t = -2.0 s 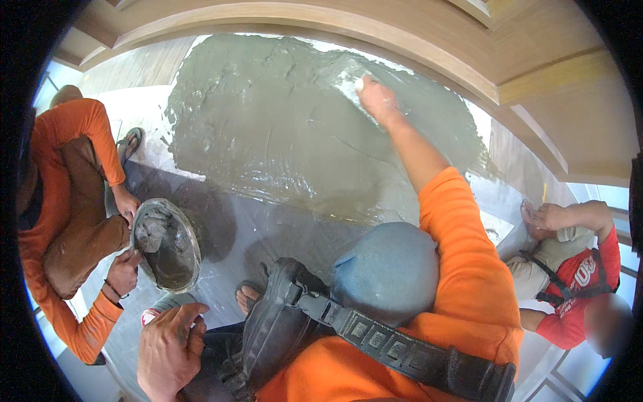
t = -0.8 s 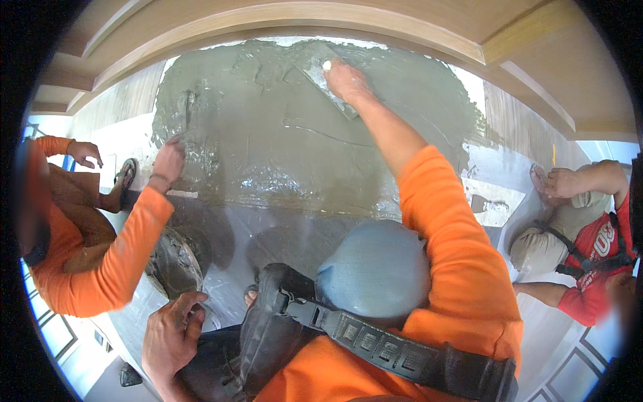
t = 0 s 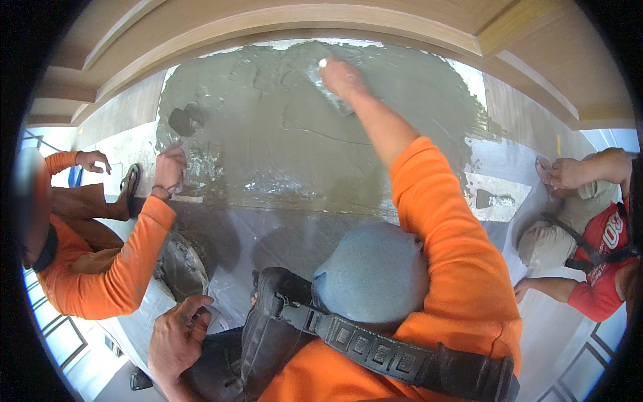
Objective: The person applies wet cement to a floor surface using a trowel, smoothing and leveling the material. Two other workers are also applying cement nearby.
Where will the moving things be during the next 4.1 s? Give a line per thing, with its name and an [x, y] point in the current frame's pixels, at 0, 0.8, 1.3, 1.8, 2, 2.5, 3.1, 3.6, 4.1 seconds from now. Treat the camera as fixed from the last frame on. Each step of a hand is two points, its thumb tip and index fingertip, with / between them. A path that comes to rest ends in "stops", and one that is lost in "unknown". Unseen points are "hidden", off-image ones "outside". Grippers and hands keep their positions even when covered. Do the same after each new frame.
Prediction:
flat rectangular steel trowel with white handle: [328, 80] [328, 72] [328, 83] [369, 76] [347, 65] [351, 87] [375, 92] [391, 90] [406, 92]
right hand: [324, 70]/[335, 65] [324, 65]/[327, 64] [326, 69]/[331, 66] [355, 59]/[364, 59] [338, 53]/[348, 52] [350, 78]/[362, 74] [372, 78]/[385, 79] [383, 73]/[394, 74] [402, 77]/[413, 77]

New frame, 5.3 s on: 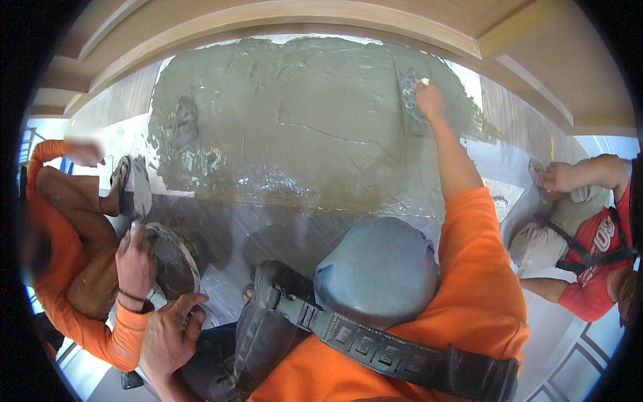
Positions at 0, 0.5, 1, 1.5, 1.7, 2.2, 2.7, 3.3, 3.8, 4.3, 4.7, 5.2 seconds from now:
flat rectangular steel trowel with white handle: [413, 99] [336, 103] [389, 85] [359, 104] [405, 96] [374, 96] [301, 117] [376, 86] [353, 123] [442, 133] [376, 125] [349, 132]
right hand: [416, 81]/[426, 85] [346, 87]/[359, 88] [389, 72]/[399, 77] [356, 93]/[369, 90] [408, 85]/[420, 86] [376, 78]/[389, 82] [306, 103]/[317, 101] [376, 70]/[387, 77] [359, 106]/[369, 110] [457, 123]/[461, 131] [380, 112]/[392, 118] [347, 123]/[357, 120]

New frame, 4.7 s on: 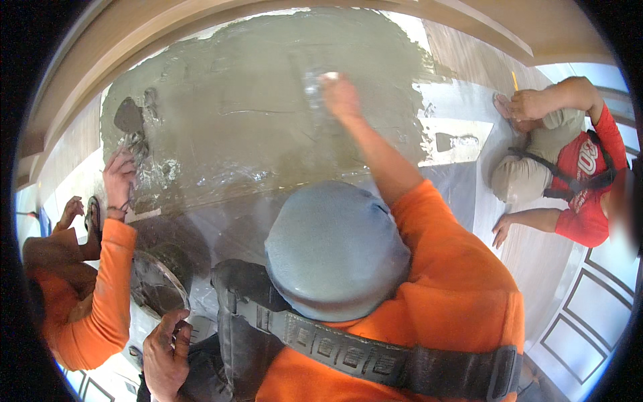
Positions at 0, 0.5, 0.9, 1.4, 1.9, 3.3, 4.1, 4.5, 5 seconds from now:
flat rectangular steel trowel with white handle: [321, 90] [292, 103] [328, 56] [376, 90] [416, 61] [345, 34] [360, 90] [371, 122] [358, 63]
left hand: [184, 328]/[182, 317] [185, 325]/[184, 312] [189, 304]/[189, 288] [188, 302]/[190, 288] [189, 281]/[190, 267] [189, 288]/[190, 276] [193, 290]/[194, 277] [193, 297]/[193, 284] [193, 296]/[192, 283]
right hand: [322, 77]/[337, 79] [287, 95]/[298, 90] [323, 49]/[338, 49] [390, 82]/[387, 89] [428, 54]/[422, 61] [338, 20]/[352, 22] [358, 78]/[365, 76] [362, 107]/[371, 103] [363, 56]/[372, 55]

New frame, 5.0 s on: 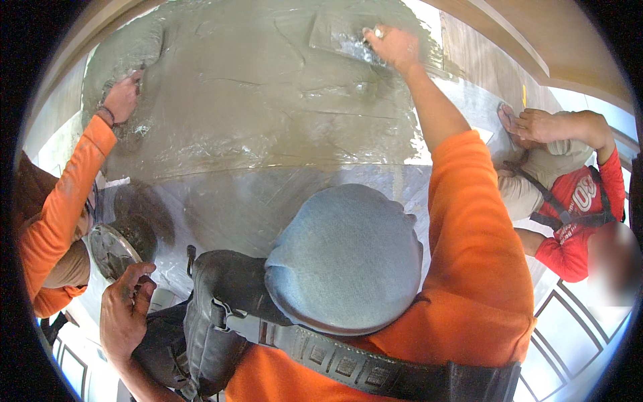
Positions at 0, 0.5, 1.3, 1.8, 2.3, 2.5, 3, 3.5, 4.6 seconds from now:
flat rectangular steel trowel with white handle: [356, 42] [353, 98] [316, 79] [379, 101] [365, 103] [383, 112] [394, 50] [350, 36] [340, 102]
right hand: [362, 35]/[373, 36] [361, 78]/[376, 82] [323, 83]/[341, 74] [381, 90]/[396, 91] [367, 94]/[382, 94] [382, 107]/[395, 111] [397, 41]/[407, 48] [359, 29]/[367, 24] [346, 91]/[355, 91]

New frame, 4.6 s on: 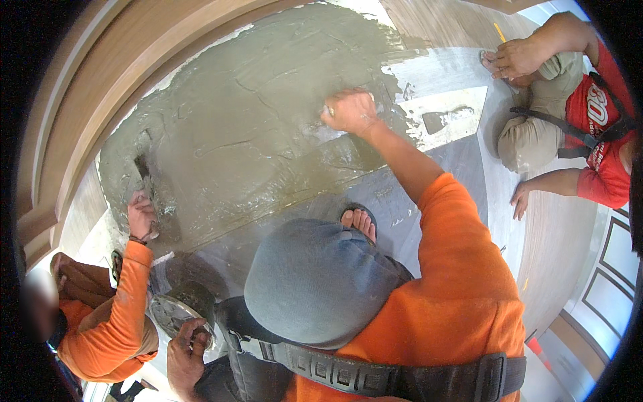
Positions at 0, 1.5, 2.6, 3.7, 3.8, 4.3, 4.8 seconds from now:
flat rectangular steel trowel with white handle: [327, 125] [259, 134] [224, 113] [311, 86] [344, 83] [199, 153] [347, 128]
left hand: [203, 333]/[200, 323] [195, 342]/[194, 334] [196, 343]/[194, 331] [198, 353]/[196, 343] [197, 353]/[196, 343] [200, 359]/[198, 349] [200, 354]/[200, 344]
right hand: [326, 113]/[335, 109] [255, 122]/[276, 106] [222, 102]/[237, 91] [307, 72]/[322, 69] [342, 70]/[360, 66] [189, 145]/[202, 130] [356, 130]/[359, 113]

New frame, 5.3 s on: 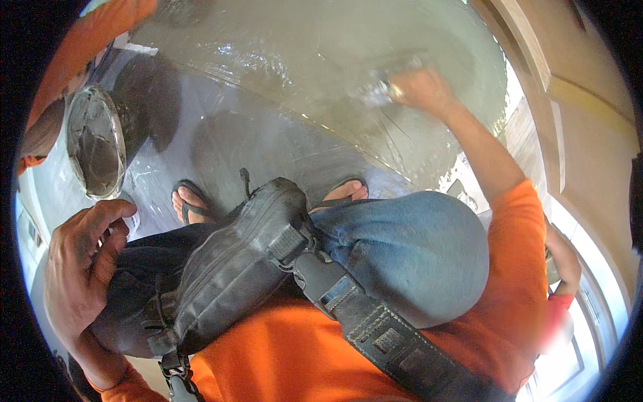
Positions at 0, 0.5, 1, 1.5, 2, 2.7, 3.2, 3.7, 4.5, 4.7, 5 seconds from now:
flat rectangular steel trowel with white handle: [387, 88] [394, 54] [429, 135] [426, 91] [429, 125] outside [344, 62] outside outside outside [399, 16]
left hand: [117, 234]/[121, 209] [116, 242]/[117, 225] [118, 225]/[122, 200] [126, 229]/[133, 199] [135, 225]/[141, 198] [126, 274]/[124, 248] [117, 272]/[114, 245] [117, 274]/[114, 251] [103, 266]/[106, 247] [102, 269]/[105, 252] [91, 257]/[100, 237]
right hand: [393, 97]/[395, 85] [405, 61]/[408, 48] [447, 146]/[444, 139] [438, 94]/[430, 85] [449, 136]/[445, 129] outside [358, 50]/[355, 46] outside outside outside [413, 9]/[422, 18]

